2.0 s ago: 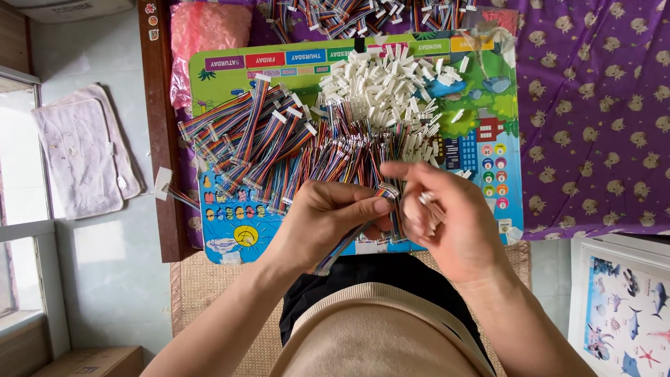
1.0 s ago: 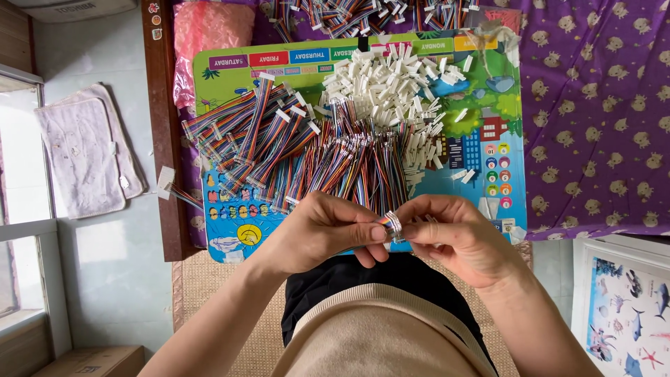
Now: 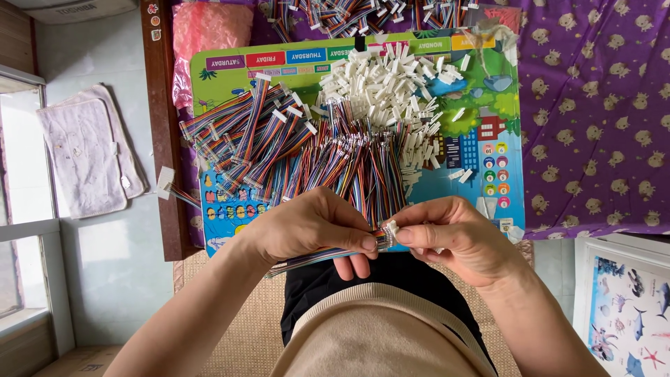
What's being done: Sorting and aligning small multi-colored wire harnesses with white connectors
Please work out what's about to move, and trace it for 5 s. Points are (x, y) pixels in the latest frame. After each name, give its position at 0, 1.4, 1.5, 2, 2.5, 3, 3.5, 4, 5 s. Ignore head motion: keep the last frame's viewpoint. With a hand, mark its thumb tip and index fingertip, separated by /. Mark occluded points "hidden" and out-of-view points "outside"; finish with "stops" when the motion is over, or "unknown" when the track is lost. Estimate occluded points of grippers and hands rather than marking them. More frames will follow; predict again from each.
multi-colored ribbon wire harness: (327, 252) (324, 245) (325, 245) (331, 234) (327, 223) (319, 210) (320, 209) (322, 203) (277, 105)
small white plastic connector: (390, 228) (385, 226) (384, 233) (392, 226) (384, 222) (387, 213) (386, 214) (388, 213) (310, 85)
left hand: (378, 252)/(382, 253) (376, 244)/(374, 250) (374, 248)/(372, 253) (376, 238)/(378, 255) (369, 229)/(361, 252) (374, 220)/(368, 214) (372, 220)/(367, 219) (372, 216)/(365, 218) (342, 209)/(327, 228)
right hand: (404, 239)/(392, 226) (384, 233)/(382, 224) (383, 235)/(381, 226) (390, 234)/(389, 223) (383, 228)/(382, 218) (392, 219)/(391, 210) (392, 223)/(389, 211) (394, 221)/(392, 210) (377, 217)/(369, 226)

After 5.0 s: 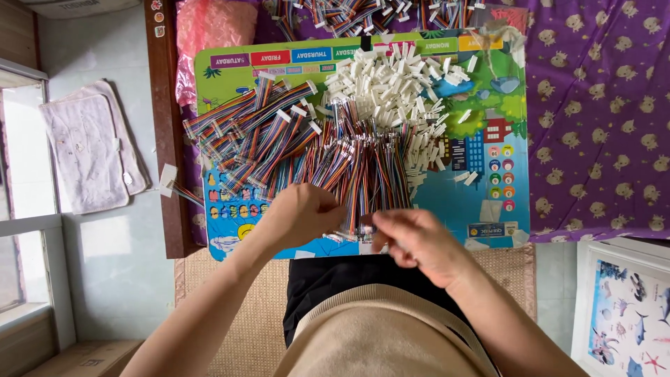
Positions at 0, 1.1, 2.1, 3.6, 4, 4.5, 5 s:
multi-colored ribbon wire harness: hidden (359, 191) (370, 234) (351, 231) (348, 244) (353, 240) (350, 236)
small white plastic connector: hidden hidden hidden (414, 225) (389, 213) (395, 216) (398, 215)
left hand: (343, 210)/(327, 229) (363, 154)/(371, 168) (403, 223)/(346, 238) (386, 213)/(388, 224) (381, 233)/(380, 246) (385, 232)/(386, 242) (388, 233)/(390, 240)
right hand: (378, 219)/(369, 227) (379, 256)/(403, 288) (412, 191)/(429, 232) (410, 209)/(393, 185) (395, 211)/(382, 196) (396, 212)/(390, 198) (403, 212)/(391, 204)

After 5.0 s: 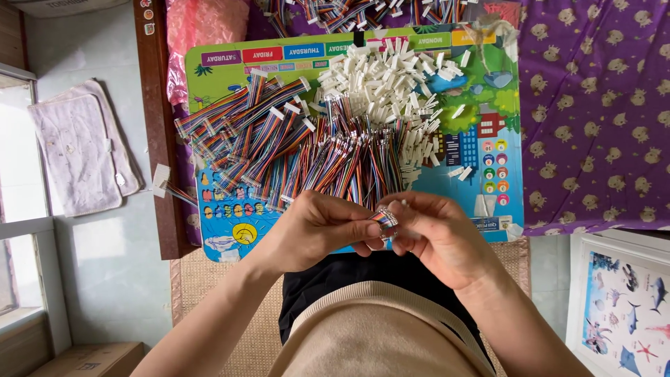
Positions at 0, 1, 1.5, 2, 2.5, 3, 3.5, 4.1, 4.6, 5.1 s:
multi-colored ribbon wire harness: (341, 237) (305, 248) (307, 246) (312, 246) (312, 247) (317, 243) (316, 235) (248, 126) stops
small white plastic connector: (389, 215) (379, 225) (376, 229) (380, 230) (380, 231) (377, 220) (377, 220) (317, 146) (265, 83) (265, 83)
small white plastic connector: hidden (369, 251) (369, 251) (369, 251) (369, 251) (369, 251) (369, 251) (369, 251) (369, 248) (450, 264)
left hand: (378, 234)/(380, 240) (357, 244)/(357, 247) (356, 249)/(362, 248) (363, 247)/(368, 247) (365, 247)/(366, 248) (367, 233)/(369, 245) (368, 229)/(365, 252) (314, 155)/(316, 157) (335, 227)/(312, 221) (346, 218)/(322, 231)
right hand: (393, 211)/(382, 204) (386, 225)/(371, 216) (382, 227)/(370, 218) (384, 230)/(374, 222) (383, 230)/(375, 223) (378, 224)/(375, 217) (376, 227)/(376, 219) (367, 211)/(378, 232) (363, 257)/(390, 272) (434, 247)/(449, 261)

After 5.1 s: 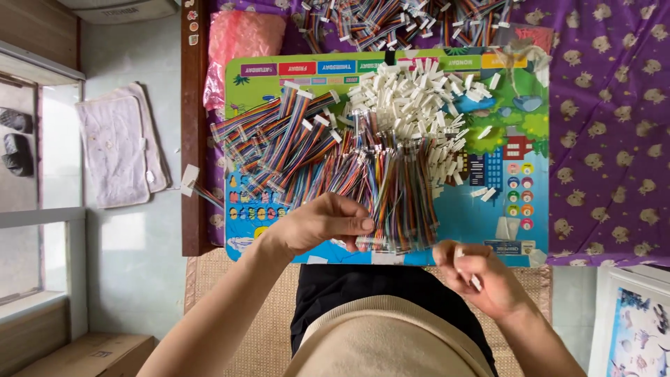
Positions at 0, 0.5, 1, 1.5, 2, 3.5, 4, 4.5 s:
multi-colored ribbon wire harness: hidden (390, 207) (405, 194) (379, 194) (382, 244) (380, 246) (374, 260) (370, 238)
left hand: (373, 228)/(348, 238) (394, 230)/(375, 256) (400, 211)/(392, 223) (383, 185)/(386, 200) (418, 223)/(414, 237) (425, 227)/(401, 253) (411, 234)/(401, 250) (407, 209)/(411, 225)
right hand: (456, 265)/(471, 280) (407, 249)/(410, 264) (406, 253)/(426, 277) (392, 260)/(401, 283) (419, 184)/(396, 197) (419, 189)/(398, 190) (410, 181)/(411, 229) (408, 185)/(395, 193)

